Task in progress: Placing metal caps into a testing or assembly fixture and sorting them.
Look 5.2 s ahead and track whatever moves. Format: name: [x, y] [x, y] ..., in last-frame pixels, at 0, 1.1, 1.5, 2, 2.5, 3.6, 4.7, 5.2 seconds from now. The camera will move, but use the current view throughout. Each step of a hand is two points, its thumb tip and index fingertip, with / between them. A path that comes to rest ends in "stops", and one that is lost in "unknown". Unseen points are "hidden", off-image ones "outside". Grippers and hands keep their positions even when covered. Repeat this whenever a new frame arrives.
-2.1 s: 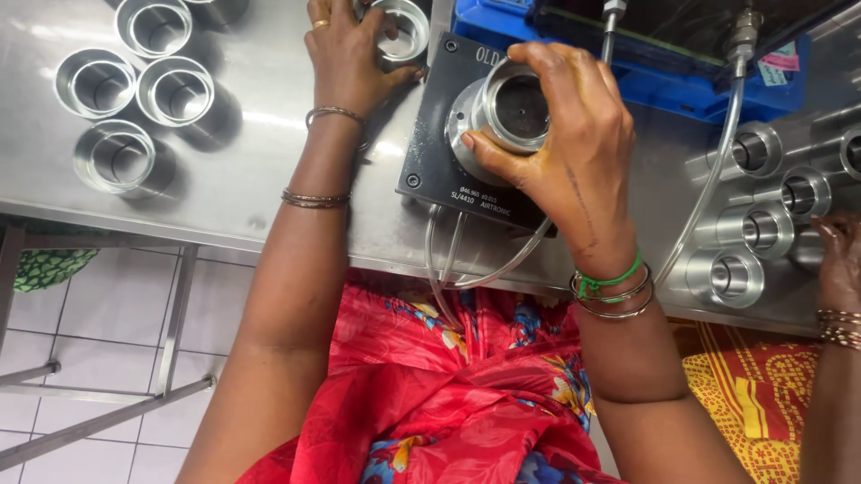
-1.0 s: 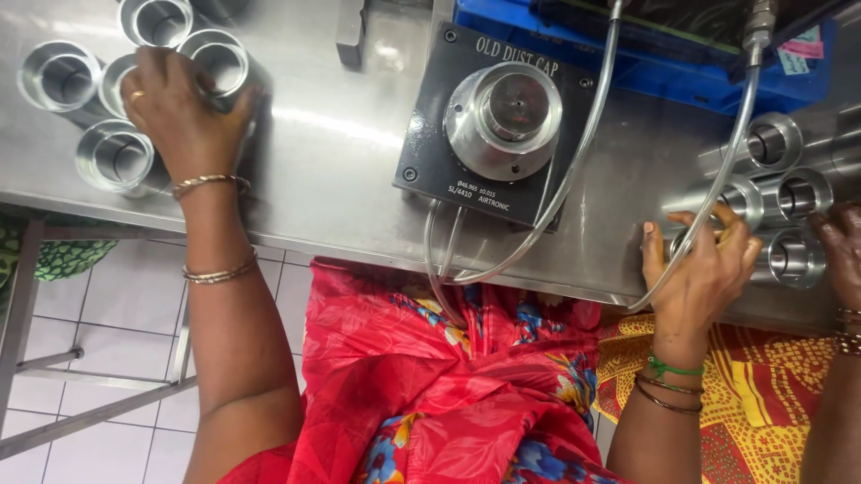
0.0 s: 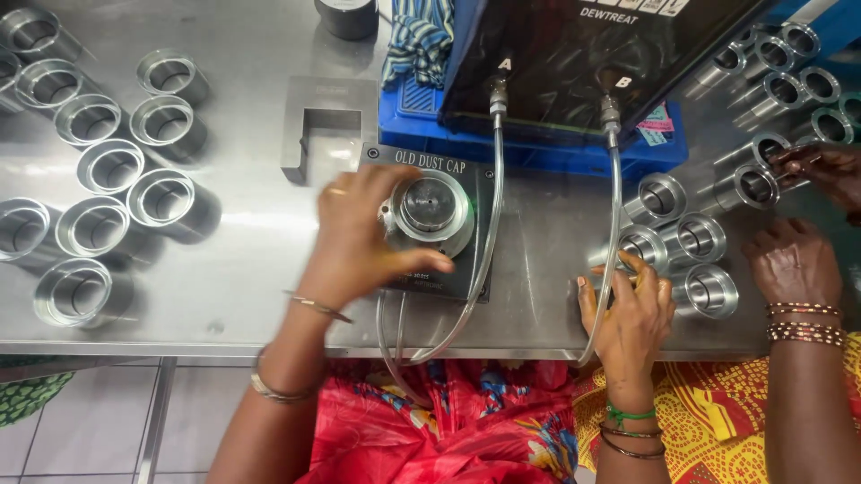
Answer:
shiny metal cap: [430, 206] [328, 221] [332, 167] [334, 145] [337, 147] [334, 147] [166, 256] [124, 254]
shiny metal cap: [612, 289] [618, 288] [619, 288] [624, 301] [622, 246] [433, 208] stops
left hand: [445, 258]/[403, 169] [353, 242]/[332, 197] [344, 204]/[344, 161] [348, 184]/[328, 156] [353, 187]/[330, 169] [356, 196]/[333, 167] [212, 259]/[169, 261] [460, 252]/[425, 175]
right hand: [580, 283]/[597, 274] [580, 284]/[597, 274] [579, 285]/[596, 276] [578, 306]/[637, 278] [576, 268]/[645, 218] [378, 254]/[404, 173] [589, 283]/[621, 261] [594, 282]/[618, 264]

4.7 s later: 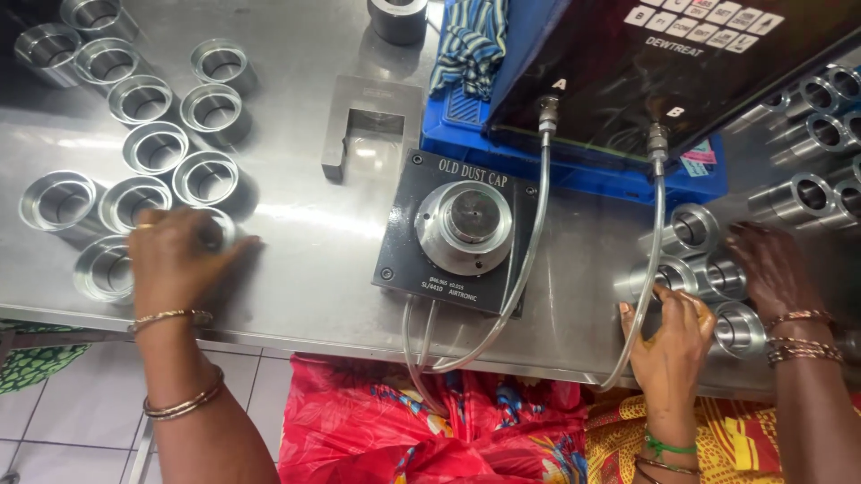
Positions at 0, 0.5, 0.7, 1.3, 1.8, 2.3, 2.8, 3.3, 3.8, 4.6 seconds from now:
shiny metal cap: [209, 233] [169, 222] stops
shiny metal cap: [472, 214] [477, 214] [476, 214] [484, 199] [364, 204] [372, 156] [366, 185] [260, 213] [231, 199] [236, 189]
shiny metal cap: [669, 280] [666, 281] [668, 284] [665, 286] [665, 283] [661, 283] [645, 314] [616, 259] [465, 220] [490, 221]
left hand: [256, 242]/[215, 238] [514, 264]/[491, 185] [494, 260]/[490, 187] [524, 254]/[502, 170] [386, 232]/[363, 206] [386, 196]/[381, 173] [385, 210]/[361, 190] [304, 231]/[261, 221] [272, 213]/[233, 216] [529, 275]/[504, 192]
right hand: [621, 308]/[657, 290] [627, 308]/[655, 293] [629, 309]/[653, 296] [631, 308]/[653, 296] [627, 307]/[652, 294] [624, 307]/[650, 295] [605, 320]/[661, 293] [581, 278]/[646, 228] [435, 247]/[473, 181] [637, 295]/[693, 280]

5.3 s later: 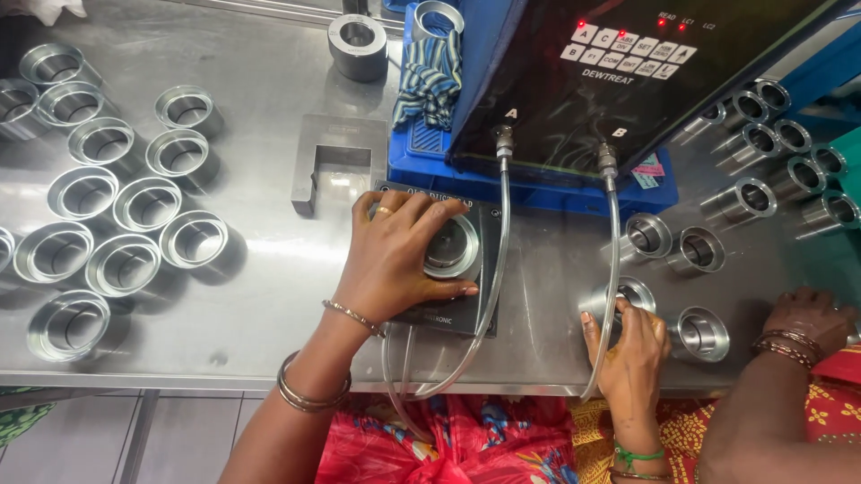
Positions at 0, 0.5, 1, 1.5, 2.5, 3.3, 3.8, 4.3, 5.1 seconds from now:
shiny metal cap: [445, 245] [324, 188] [336, 222] [343, 175] [239, 246] [218, 240] [202, 236] stops
shiny metal cap: [627, 300] [625, 299] [625, 301] [632, 300] [651, 293] [444, 246] [444, 246] [444, 246] [371, 192]
shiny metal cap: [701, 335] [701, 335] [701, 335] [701, 335] [701, 335] [701, 335] [693, 345] [595, 321] [593, 315]
left hand: [476, 291]/[461, 206] [376, 216]/[326, 165] [352, 258]/[340, 228] [353, 214]/[340, 188] [274, 262]/[231, 253] [254, 254]/[210, 245] [420, 265]/[383, 218] [428, 298]/[394, 213] [428, 234]/[381, 175]
right hand: [583, 318]/[617, 302] [580, 319]/[613, 303] [579, 319]/[611, 302] [630, 315]/[637, 299] [610, 299]/[675, 260] [506, 274]/[540, 215] [610, 332]/[638, 313] [798, 268]/[767, 283] [750, 283]/[717, 276]

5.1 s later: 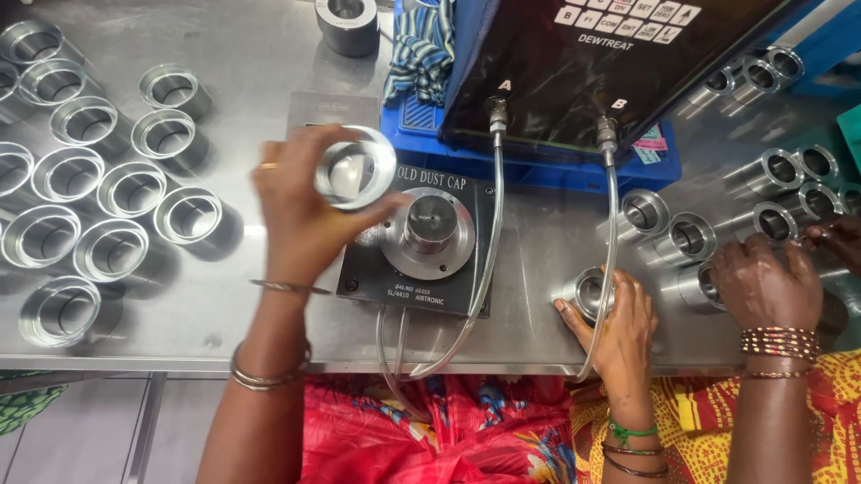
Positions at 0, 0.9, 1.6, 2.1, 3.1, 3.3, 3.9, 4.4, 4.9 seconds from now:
shiny metal cap: [354, 168] [336, 172] [340, 204] [294, 211] [226, 169] stops
shiny metal cap: [593, 294] [596, 298] [555, 235] [447, 221] [496, 217] [489, 218] [492, 221] [350, 153] [357, 187]
shiny metal cap: [643, 211] [643, 211] [643, 211] [643, 211] [623, 262] [620, 264] [612, 266] stops
left hand: [415, 210]/[365, 150] [350, 210]/[346, 189] [374, 220]/[347, 213] [329, 223]/[300, 224] [512, 262]/[483, 188] [485, 265]/[456, 181] [497, 263]/[476, 189] [384, 179]/[334, 146] [362, 221]/[364, 197]
right hand: [756, 260]/[722, 253] [560, 310]/[619, 273] [512, 261]/[582, 185] [406, 259]/[439, 181] [590, 277]/[621, 266] [588, 279]/[614, 270] [583, 280]/[608, 271] [583, 281]/[608, 270] [582, 279]/[614, 263]

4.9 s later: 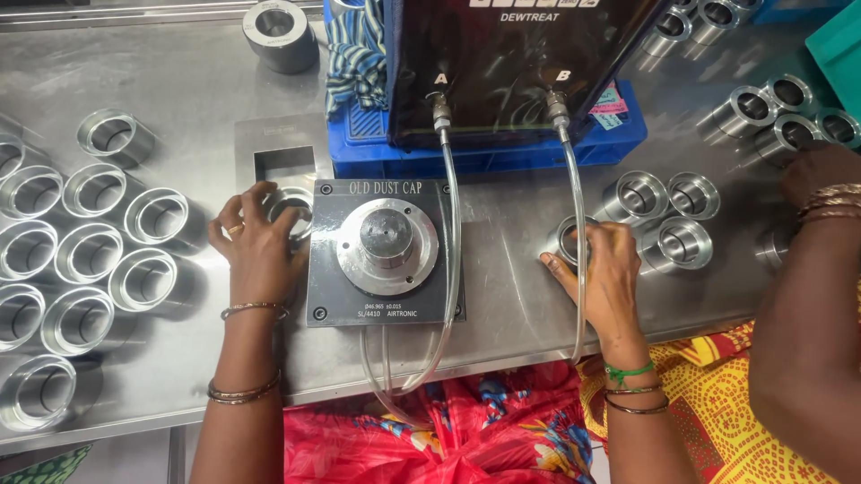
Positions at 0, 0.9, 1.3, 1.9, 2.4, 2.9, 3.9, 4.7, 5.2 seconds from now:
shiny metal cap: [289, 215] [282, 193] [278, 206] [208, 249] [164, 255] stops
shiny metal cap: [576, 242] [455, 240] [380, 228] [393, 239] [399, 246] [402, 247] [298, 250] [289, 201] [266, 271]
shiny metal cap: [640, 195] [640, 195] [640, 195] [636, 202] [623, 224] [604, 251] [589, 251] [382, 229] [391, 240]
left hand: [311, 245]/[307, 221] [305, 220]/[287, 200] [311, 224]/[286, 223] [248, 243]/[230, 229] [434, 286]/[394, 210] [435, 296]/[400, 210] [321, 276]/[309, 250] [317, 228]/[289, 219] [300, 281]/[269, 263]
right hand: [543, 261]/[572, 239] [421, 284]/[458, 200] [344, 277]/[361, 194] [600, 208]/[638, 180] [580, 257]/[611, 233] [583, 261]/[597, 250] [555, 269]/[602, 222] [349, 276]/[361, 183] [592, 219]/[623, 196]

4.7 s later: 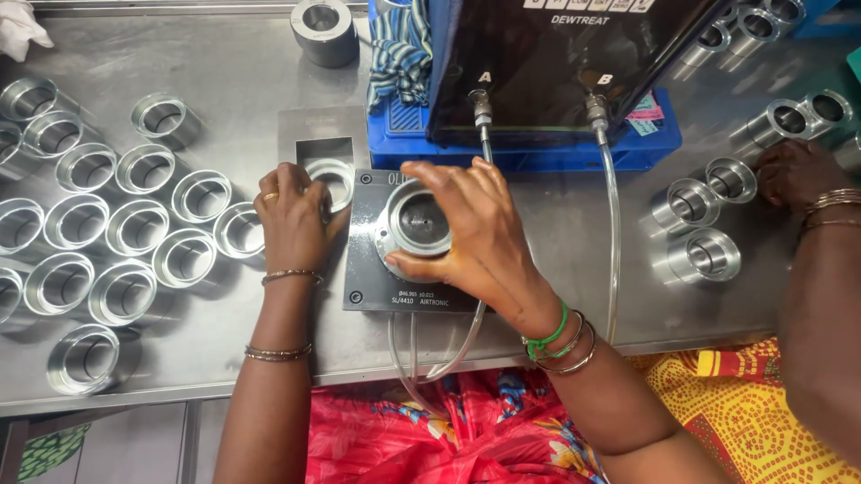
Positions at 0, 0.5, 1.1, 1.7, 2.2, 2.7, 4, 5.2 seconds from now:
shiny metal cap: [327, 186] [302, 252] [267, 234] [243, 225] stops
shiny metal cap: [421, 218] [427, 230] [427, 230] [434, 232] [438, 233] [314, 182] [326, 196] [233, 292]
shiny metal cap: [710, 253] [710, 253] [694, 267] [700, 270] [696, 270] [673, 275] [423, 228] [426, 233]
shiny metal cap: [690, 202] [690, 202] [690, 202] [690, 202] [690, 202] [690, 202] [690, 202] [651, 258]
left hand: [351, 214]/[325, 203] [333, 264]/[304, 245] [302, 252]/[258, 237] [465, 276]/[420, 202] [471, 274]/[442, 192] [374, 205]/[319, 169] [351, 225]/[330, 210] [279, 306]/[228, 298]
right hand: [391, 260]/[413, 169] [630, 223]/[663, 202] [636, 277]/[670, 257] [643, 276]/[678, 253] [647, 276]/[680, 256] [631, 276]/[690, 258] [399, 272]/[421, 185] [608, 260]/[651, 235]

